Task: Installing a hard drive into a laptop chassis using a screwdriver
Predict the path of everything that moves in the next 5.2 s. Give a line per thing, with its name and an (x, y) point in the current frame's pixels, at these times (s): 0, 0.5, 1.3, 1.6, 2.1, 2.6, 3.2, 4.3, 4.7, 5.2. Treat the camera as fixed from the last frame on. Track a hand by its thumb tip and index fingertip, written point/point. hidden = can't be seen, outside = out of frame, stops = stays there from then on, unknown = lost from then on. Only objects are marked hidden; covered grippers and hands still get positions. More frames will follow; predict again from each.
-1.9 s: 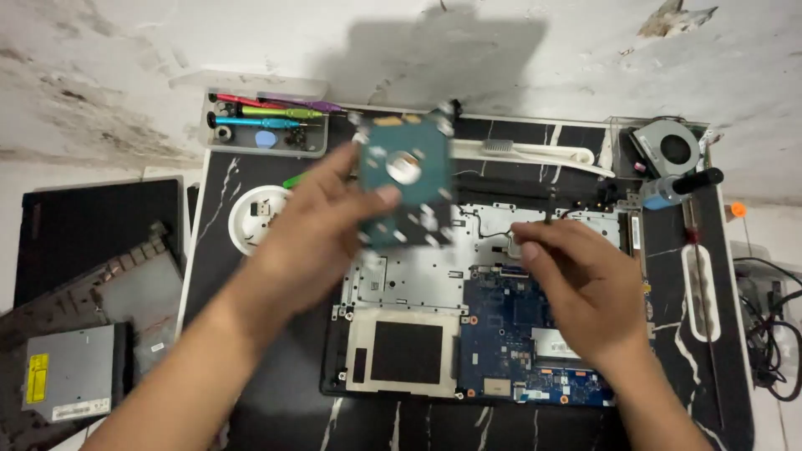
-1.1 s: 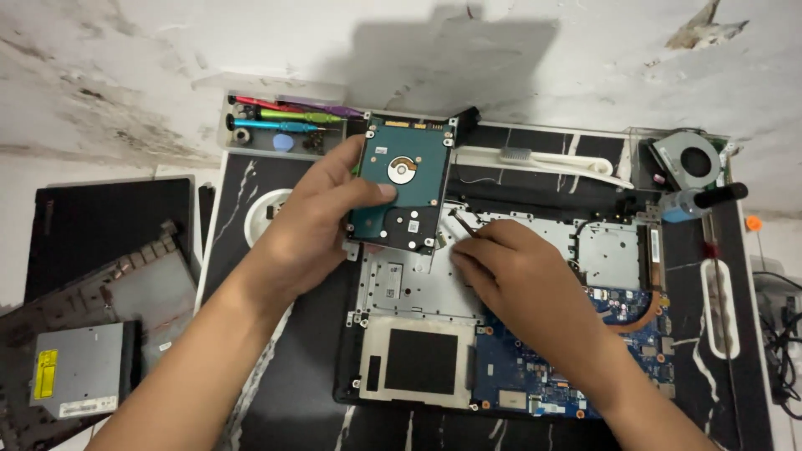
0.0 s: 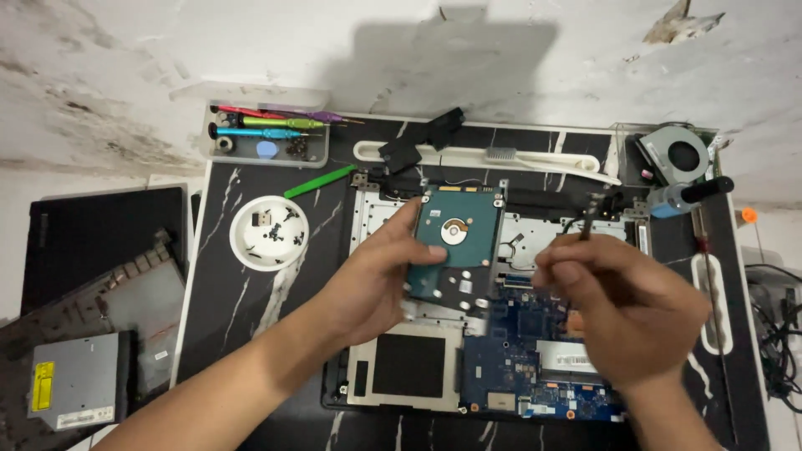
hard drive in metal bracket: (454, 248) (456, 248) (447, 254) (450, 257) (446, 261) (441, 262) (440, 260) (451, 263) stops
dark precision screwdriver: (586, 231) (541, 247) (508, 272) (501, 265) (501, 270) (492, 283) (498, 267) (497, 285) stops
left hand: (433, 258)/(457, 208) (439, 262)/(461, 215) (425, 258)/(451, 207) (426, 261)/(456, 214) (426, 215)/(454, 218) (420, 213)/(437, 206) (419, 208)/(441, 203) (424, 213)/(451, 212) (429, 215)/(462, 220) (428, 214)/(451, 214)
right hand: (556, 264)/(560, 256) (530, 295)/(526, 273) (495, 325)/(497, 303) (495, 317)/(491, 301) (485, 324)/(486, 307) (478, 336)/(472, 318) (490, 317)/(483, 309) (468, 337)/(467, 317) stops

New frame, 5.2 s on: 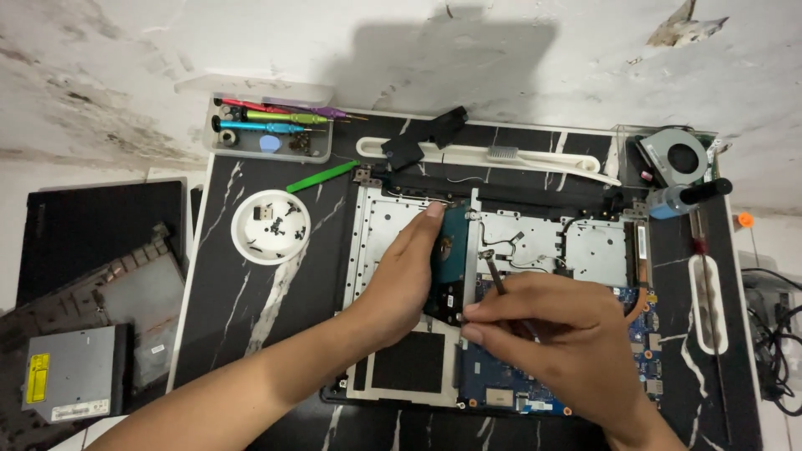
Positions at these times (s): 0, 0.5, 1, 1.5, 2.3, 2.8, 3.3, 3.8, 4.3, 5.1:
hard drive in metal bracket: (452, 261) (451, 257) (451, 261) (460, 268) (468, 276) (469, 273) stops
dark precision screwdriver: (499, 282) (510, 273) (522, 282) (519, 293) (494, 306) (510, 291) (509, 291) (505, 296) (504, 307) (508, 300)
left hand: (431, 212)/(453, 212) (430, 209)/(464, 223) (429, 210)/(454, 210) (436, 213)/(463, 229) (445, 220)/(463, 241) (448, 220)/(462, 242) (446, 219)/(461, 240) (439, 215)/(457, 239) stops
right hand: (471, 337)/(468, 311) (476, 322)/(477, 302) (482, 327)/(485, 307) (492, 340)/(490, 327) (495, 365)/(486, 351) (489, 346)/(489, 342) (491, 346)/(491, 336) (494, 354)/(487, 338) (490, 341)/(489, 337) (495, 352)/(486, 338)

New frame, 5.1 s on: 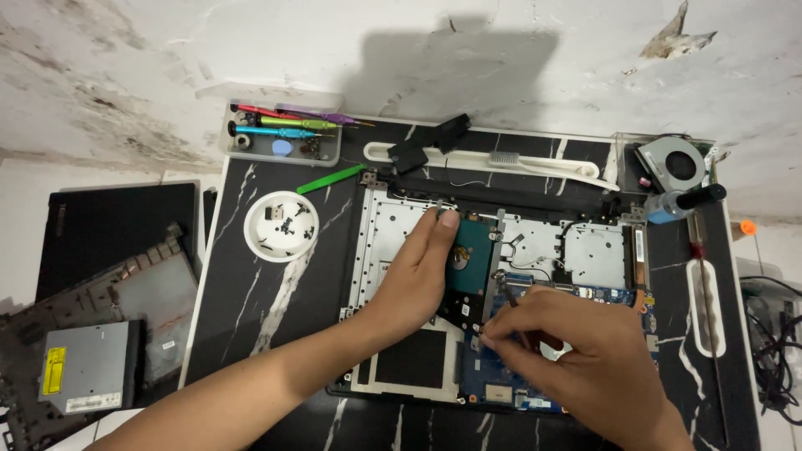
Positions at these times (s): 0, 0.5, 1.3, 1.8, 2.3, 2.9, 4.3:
hard drive in metal bracket: (470, 272) (470, 271) (470, 270) (463, 265) (468, 269) (462, 265) (452, 257)
dark precision screwdriver: (513, 301) (514, 296) (515, 293) (522, 289) (526, 288) (513, 274) (504, 289)
left hand: (449, 219)/(460, 244) (447, 217)/(463, 239) (449, 219)/(463, 240) (458, 260)/(471, 228) (453, 278)/(474, 221) (450, 282)/(470, 221) (443, 273)/(461, 213)
right hand: (499, 351)/(491, 337) (501, 347)/(494, 335) (500, 345)/(495, 333) (506, 337)/(502, 324) (503, 338)/(509, 327) (494, 333)/(502, 310) (487, 321)/(488, 286)

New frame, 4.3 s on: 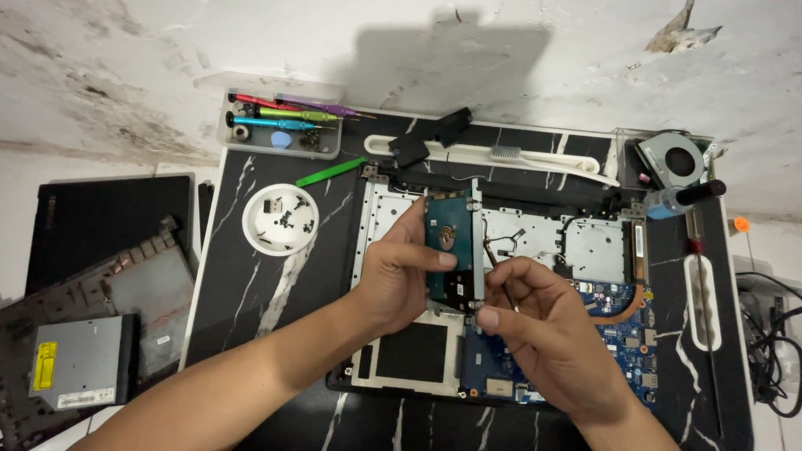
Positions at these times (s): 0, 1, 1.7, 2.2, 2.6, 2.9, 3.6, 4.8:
dark precision screwdriver: (504, 283) (596, 296) (586, 311) (579, 292) (581, 301) (580, 299) (580, 298) (574, 292)
right hand: (487, 315)/(488, 280) (574, 293)/(651, 289) (547, 306)/(624, 313) (554, 305)/(640, 290) (546, 305)/(651, 293) (550, 309)/(643, 303) (538, 292)/(645, 303) (541, 299)/(643, 278)

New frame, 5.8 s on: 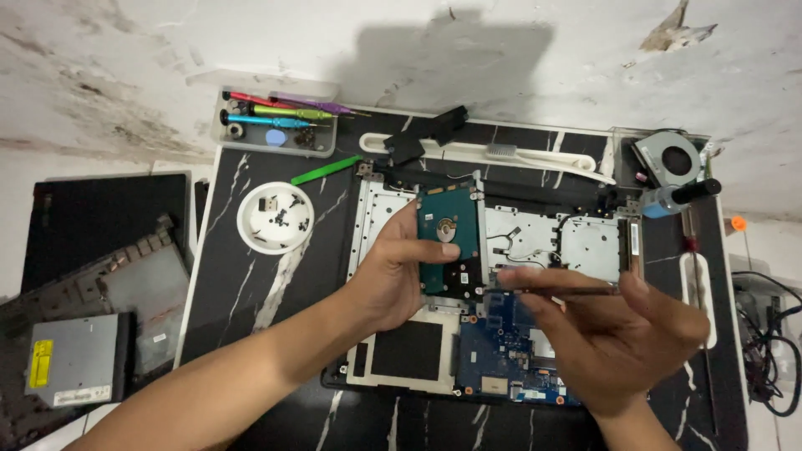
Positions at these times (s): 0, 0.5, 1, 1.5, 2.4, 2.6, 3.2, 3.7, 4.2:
hard drive in metal bracket: (450, 243) (450, 243) (450, 251) (457, 226) (489, 241) (485, 250) (450, 269) (475, 271) (450, 211)
dark precision screwdriver: (561, 291) (566, 296) (633, 253) (526, 242) hidden hidden (539, 245) (575, 279) (586, 241)
left hand: (448, 257)/(455, 214) (447, 256)/(453, 214) (423, 264)/(457, 223) (464, 248)/(446, 181) (474, 299)/(461, 170) (475, 314)/(454, 151) (464, 308)/(421, 229) (450, 279)/(443, 218) (432, 217)/(446, 194)
right hand: (528, 294)/(641, 261) (529, 300)/(640, 281) (648, 245)/(719, 219) (502, 284)/(503, 278) (534, 277)/(502, 270) (525, 284)/(497, 280) (531, 319)/(512, 285) (515, 307)/(536, 290) (543, 309)/(554, 269)

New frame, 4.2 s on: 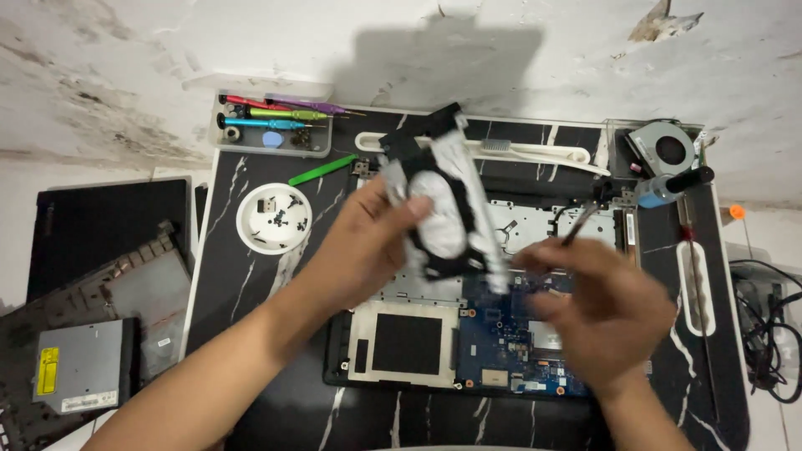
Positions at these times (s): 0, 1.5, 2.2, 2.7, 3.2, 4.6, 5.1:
hard drive in metal bracket: (441, 204) (419, 255) (457, 291) (454, 296) (455, 297) (450, 277) (447, 271)
dark precision screwdriver: (575, 229) (567, 173) (566, 229) (542, 234) (543, 238) (561, 237) (542, 230)
left hand: (423, 210)/(437, 188) (423, 223)/(432, 222) (461, 265)/(472, 254) (464, 294)/(468, 259) (464, 294)/(470, 258) (473, 299)/(454, 246) (468, 305)/(453, 245)
right hand: (535, 298)/(546, 258) (519, 216)/(518, 212) (505, 279)/(511, 268) (505, 290)/(502, 277) stops

